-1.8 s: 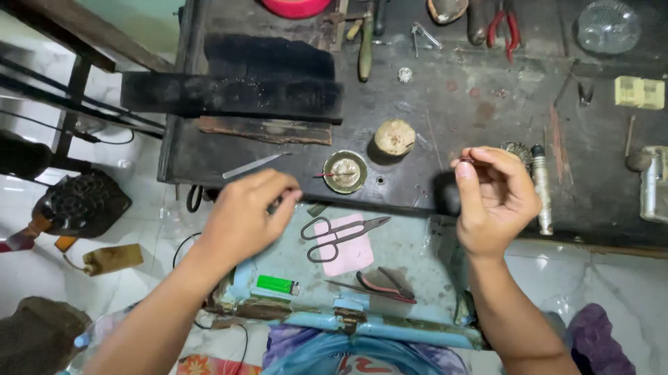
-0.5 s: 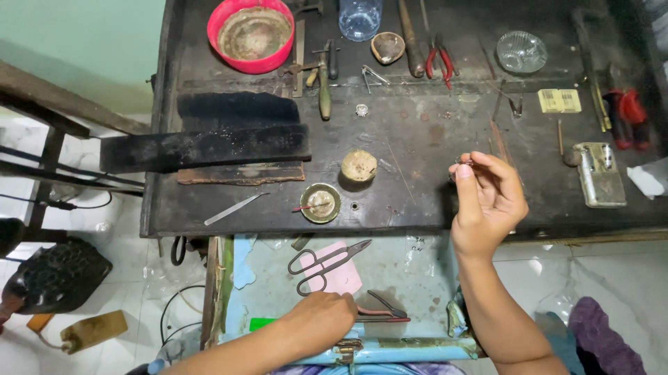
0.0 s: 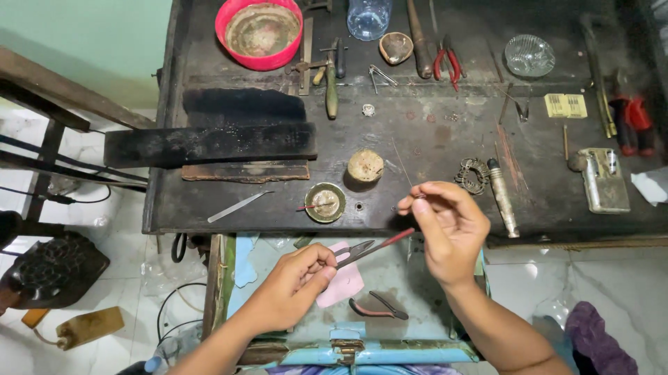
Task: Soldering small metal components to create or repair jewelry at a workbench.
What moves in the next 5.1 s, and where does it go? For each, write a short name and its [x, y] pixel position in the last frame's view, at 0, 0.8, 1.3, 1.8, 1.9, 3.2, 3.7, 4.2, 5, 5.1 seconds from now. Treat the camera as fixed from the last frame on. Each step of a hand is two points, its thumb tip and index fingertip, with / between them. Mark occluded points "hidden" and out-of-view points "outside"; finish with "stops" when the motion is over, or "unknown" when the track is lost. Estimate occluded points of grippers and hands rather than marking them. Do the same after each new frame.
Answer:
red-handled needle file: [371, 250] [328, 293] [293, 242] [298, 206] [294, 208] [352, 283] [348, 302] stops
red-handled pliers: [447, 59] [447, 59] [447, 59] [447, 59] [447, 59] [447, 59] [459, 67] [449, 65] [285, 221] [288, 214]
thin red applicator stick: [311, 207] [311, 207] [311, 207] [312, 208] [309, 208] [271, 203] stops
small metal jewelry piece: [415, 198] [409, 196] [411, 192] [402, 197] [401, 196] [415, 194] [489, 169] [479, 163] [375, 218] [363, 221]
left hand: [330, 271]/[332, 275] [339, 300]/[340, 298] [279, 230]/[295, 226] [304, 214]/[302, 212] [303, 214]/[299, 213] [366, 289]/[342, 292] [465, 54]/[449, 44] [444, 54]/[439, 50] [273, 231]/[283, 224] [283, 224]/[284, 219]
right hand: [418, 203]/[423, 191] [407, 204]/[410, 190] [410, 200]/[414, 187] [402, 201]/[404, 189] [401, 201]/[404, 188] [417, 202]/[422, 190] [491, 174]/[503, 165] [475, 169]/[489, 161] [376, 223]/[381, 214] [363, 227]/[367, 217]

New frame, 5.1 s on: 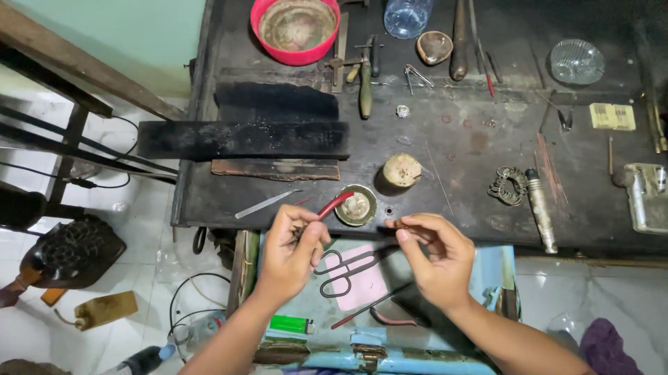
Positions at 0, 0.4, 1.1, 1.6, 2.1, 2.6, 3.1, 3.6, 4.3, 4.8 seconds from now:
small metal jewelry piece: [399, 226] [378, 219] stops
left hand: [317, 224]/[318, 218] [330, 223]/[333, 215] [325, 218]/[332, 212] [324, 219]/[333, 213] [325, 218]/[333, 212] [327, 219]/[335, 213] [326, 218]/[335, 212] [325, 221]/[334, 215] [338, 220]/[346, 211] [336, 218]/[345, 208]
right hand: [399, 232]/[403, 222] [381, 225]/[384, 216] [381, 222]/[381, 215] stops

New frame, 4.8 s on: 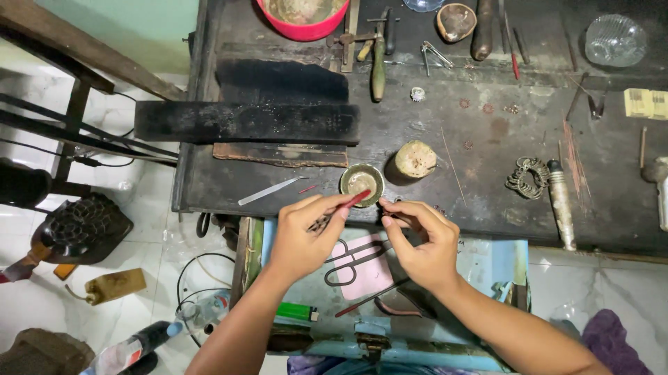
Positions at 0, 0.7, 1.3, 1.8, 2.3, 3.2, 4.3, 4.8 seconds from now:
red-handled pliers: [340, 208] [336, 208] [331, 207] [333, 206] [339, 208] [357, 276] [346, 292] [346, 292]
small green cup: [361, 185] [361, 185] [361, 185] [361, 185] [361, 185] [361, 185] [377, 162] [372, 155]
small metal jewelry piece: [385, 213] [387, 213] [387, 213] [386, 214] [387, 212] [414, 205] [447, 191] [450, 191]
left hand: [345, 209]/[354, 198] [340, 210]/[348, 201] [335, 207]/[343, 200] [340, 208]/[347, 199] [347, 210]/[355, 199] [354, 307]/[365, 282] [385, 180]/[354, 141] [380, 173]/[348, 137]
right hand: [388, 216]/[387, 208] [388, 217]/[389, 209] [387, 217]/[388, 210] [387, 217]/[388, 210] [387, 216]/[389, 209] [416, 211]/[417, 202] [446, 196]/[452, 187] [448, 197]/[452, 187]

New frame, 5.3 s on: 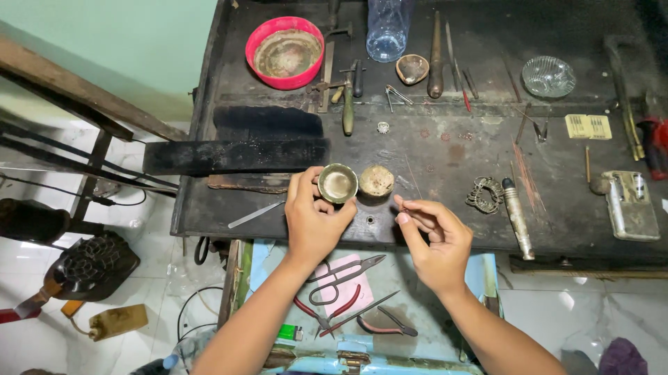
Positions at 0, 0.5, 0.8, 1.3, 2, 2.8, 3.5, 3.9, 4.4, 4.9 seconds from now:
small green cup: [337, 183] [335, 187] [333, 188] [339, 215] [340, 221] stops
thin red applicator stick: [285, 213] [285, 213] [285, 213] [285, 213] [288, 208] [311, 213] [325, 219] stops
small metal jewelry piece: [402, 210] [398, 211] [399, 213] [395, 217] [390, 221] [390, 233] [386, 227] [384, 225] [380, 227] [376, 227]
left hand: [351, 201]/[321, 170] [350, 205]/[321, 174] [347, 206]/[317, 177] [353, 233]/[328, 202] [290, 225]/[282, 212] [309, 217]/[311, 217] [318, 225]/[319, 224] [317, 223]/[319, 225] stops
right hand: [402, 215]/[404, 207] [400, 216]/[402, 207] [401, 217]/[403, 208] [397, 221]/[399, 210] [391, 225]/[394, 213] [392, 237]/[394, 224] [386, 233]/[390, 219] [386, 230]/[386, 217] [383, 231]/[384, 218] [377, 231]/[379, 220]

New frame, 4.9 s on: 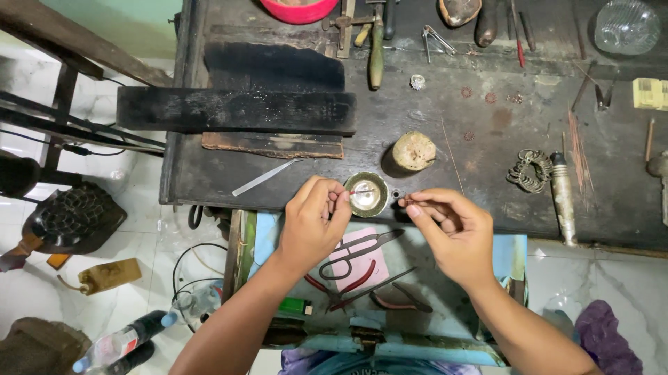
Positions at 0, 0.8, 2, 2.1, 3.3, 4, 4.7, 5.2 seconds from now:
thin red applicator stick: [357, 192] [363, 207] [363, 207] [363, 207] [364, 208] [362, 207] [363, 208] [352, 193]
small metal jewelry piece: [408, 203] [395, 210] [393, 212] [393, 211] [392, 210] [392, 212] [392, 211] [405, 203]
left hand: [344, 193]/[343, 197] [351, 203]/[352, 204] [352, 202]/[352, 205] [351, 203]/[352, 204] [351, 205]/[352, 204] [349, 204]/[351, 204] [350, 204]/[352, 203] [342, 195]/[340, 196]
right hand: [409, 207]/[413, 196] [398, 216]/[402, 203] [397, 218]/[400, 206] [397, 219]/[399, 207] [395, 216]/[402, 207] [396, 219]/[399, 207] [396, 218]/[398, 206] [409, 210]/[411, 196]

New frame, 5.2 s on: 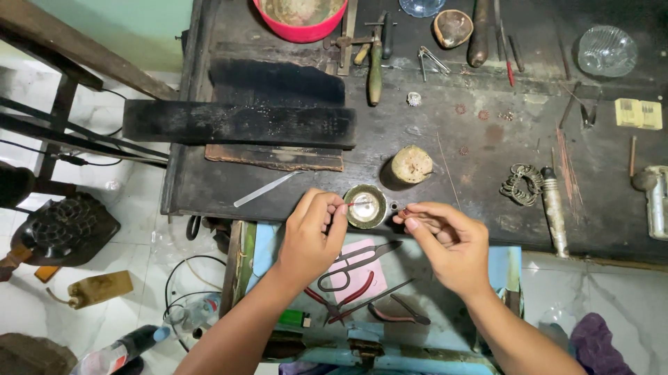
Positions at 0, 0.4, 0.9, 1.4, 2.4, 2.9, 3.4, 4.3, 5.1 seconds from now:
thin red applicator stick: [353, 204] [352, 203] [355, 205] [366, 216] [366, 216] [365, 216] [365, 216] [363, 216] [381, 239]
small metal jewelry piece: [404, 215] [408, 214] [410, 214] [398, 219] [394, 219] [392, 219] [393, 218] [391, 217] [398, 239]
left hand: [343, 206]/[341, 207] [342, 206]/[340, 207] [344, 206]/[343, 210] [350, 214]/[352, 213] [354, 215]/[355, 216] [352, 214]/[354, 214] [352, 214]/[354, 215] [351, 213]/[352, 214] [387, 253]/[386, 232]
right hand: [408, 221]/[409, 208] [408, 218]/[412, 212] [413, 218]/[417, 212] [398, 219]/[399, 214] [396, 220]/[394, 216] [395, 221]/[394, 216] [396, 220]/[395, 215] [396, 219]/[397, 216] [405, 249]/[438, 228]

